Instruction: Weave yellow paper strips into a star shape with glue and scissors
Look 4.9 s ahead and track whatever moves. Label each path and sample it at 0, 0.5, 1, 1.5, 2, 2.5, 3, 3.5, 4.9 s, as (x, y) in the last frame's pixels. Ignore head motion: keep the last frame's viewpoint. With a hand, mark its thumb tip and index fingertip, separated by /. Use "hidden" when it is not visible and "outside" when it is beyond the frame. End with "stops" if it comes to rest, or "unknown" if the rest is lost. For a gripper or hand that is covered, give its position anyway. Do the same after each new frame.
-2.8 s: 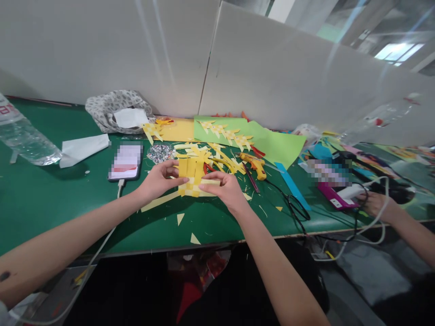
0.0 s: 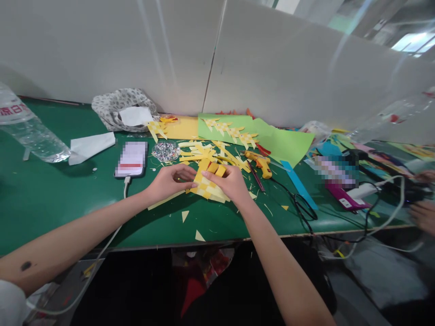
woven yellow paper strip piece: (207, 183) (207, 182) (203, 185) (203, 187) (201, 184) (198, 184) (197, 185) (191, 171) (189, 167)
left hand: (196, 185)/(195, 176) (196, 182)/(194, 178) (196, 182)/(193, 183) (199, 188)/(191, 188) (197, 185)/(183, 188) (198, 186)/(200, 182) (197, 187)/(197, 186) (191, 171)/(190, 167) (195, 180)/(195, 170)
right hand: (204, 175)/(208, 177) (204, 174)/(209, 176) (201, 178)/(205, 178) (202, 179)/(206, 177) (207, 179)/(211, 174) (203, 178)/(207, 173) (202, 175)/(206, 172) (214, 167)/(220, 165) (203, 175)/(202, 173)

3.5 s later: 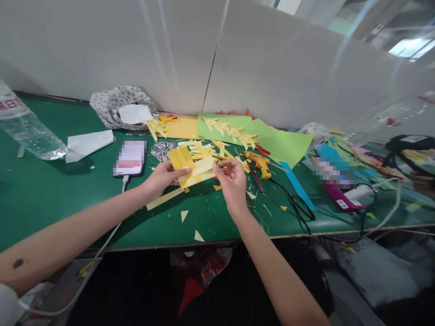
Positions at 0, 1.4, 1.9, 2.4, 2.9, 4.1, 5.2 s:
woven yellow paper strip piece: (191, 170) (189, 166) (190, 166) (189, 170) (192, 179) (195, 186) (197, 189)
left hand: (191, 170)/(190, 166) (194, 180)/(195, 169) (195, 180)/(195, 170) (192, 171)/(193, 165) (196, 175)/(197, 171) (194, 186)/(196, 178) (194, 201)/(189, 196)
right hand: (214, 166)/(221, 164) (203, 175)/(202, 173) (202, 175)/(203, 174) (201, 177)/(214, 172) (203, 174)/(218, 158) (202, 186)/(206, 171) (204, 191)/(206, 183)

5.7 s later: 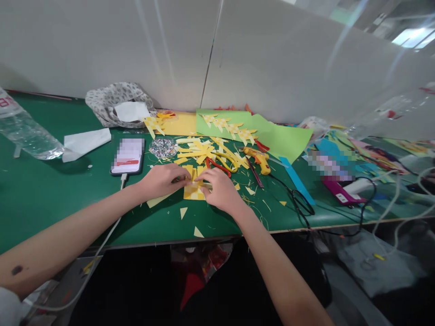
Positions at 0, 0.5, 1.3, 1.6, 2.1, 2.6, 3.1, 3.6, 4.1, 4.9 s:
yellow hot glue gun: (258, 158) (258, 158) (258, 158) (258, 158) (258, 158) (257, 154) (260, 152) (234, 157) (221, 161) (220, 161)
left hand: (189, 183)/(189, 180) (184, 171)/(188, 164) (192, 193)/(196, 191) (192, 194)/(196, 190) (193, 193)/(195, 192) (193, 193)/(193, 194) (192, 193)/(190, 194) (191, 194)/(192, 195) (191, 194)/(190, 195) (192, 193)/(196, 192)
right hand: (203, 187)/(196, 182) (204, 187)/(195, 178) (204, 188)/(197, 168) (205, 187)/(197, 168) (204, 190)/(195, 169) (253, 154)/(260, 153) (256, 156)/(269, 151) (235, 165)/(237, 143) (227, 168)/(220, 150) (229, 166)/(219, 150)

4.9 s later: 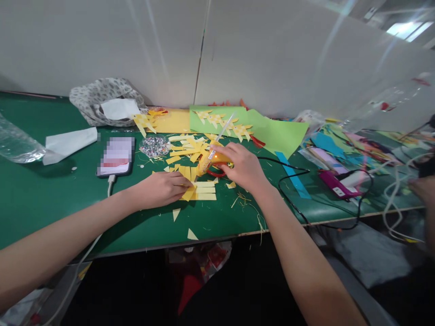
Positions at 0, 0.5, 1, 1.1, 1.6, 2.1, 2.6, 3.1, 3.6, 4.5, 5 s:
yellow hot glue gun: (212, 158) (211, 158) (211, 157) (211, 157) (210, 157) (220, 151) (226, 155) (237, 161) stops
right hand: (223, 163)/(212, 146) (223, 162)/(210, 146) (225, 161)/(209, 147) (225, 162)/(209, 147) (224, 162)/(210, 146) (229, 158)/(225, 137) (227, 162)/(228, 145) (203, 168)/(202, 161) (204, 174)/(195, 167) (208, 176)/(201, 176) (226, 148)/(226, 149)

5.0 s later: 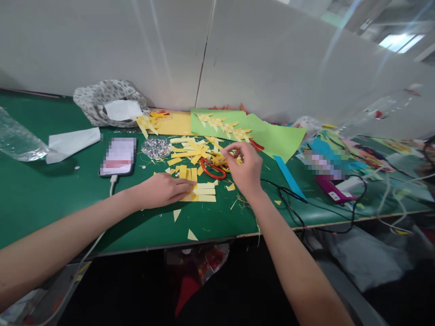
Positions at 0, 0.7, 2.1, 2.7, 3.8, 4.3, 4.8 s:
yellow hot glue gun: (235, 163) (235, 163) (230, 159) (225, 160) (203, 164) stops
left hand: (186, 195)/(192, 192) (187, 193)/(191, 191) (185, 191)/(179, 183) (175, 186)/(176, 186) stops
right hand: (227, 151)/(227, 152) (224, 152)/(221, 153) (220, 158)/(231, 156) (224, 166)/(231, 151) (214, 168)/(207, 151) stops

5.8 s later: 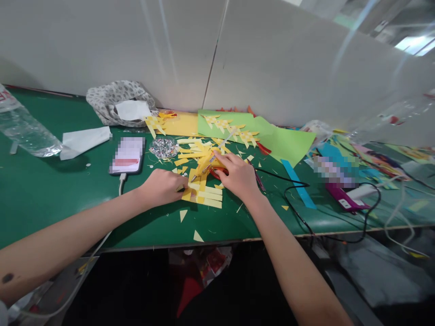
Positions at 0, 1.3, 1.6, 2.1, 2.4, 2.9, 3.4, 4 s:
woven yellow paper strip piece: (201, 191) (202, 191) (197, 185) stops
yellow hot glue gun: (209, 164) (227, 162) (231, 165) stops
left hand: (179, 187)/(182, 189) (192, 193)/(178, 189) (190, 192)/(180, 188) (192, 192)/(180, 188) (192, 192)/(181, 188) (191, 191)/(185, 185) (191, 191)/(183, 184) (182, 177)/(183, 176)
right hand: (219, 170)/(214, 153) (225, 162)/(223, 158) (200, 196)/(195, 198) (198, 191)/(194, 192) stops

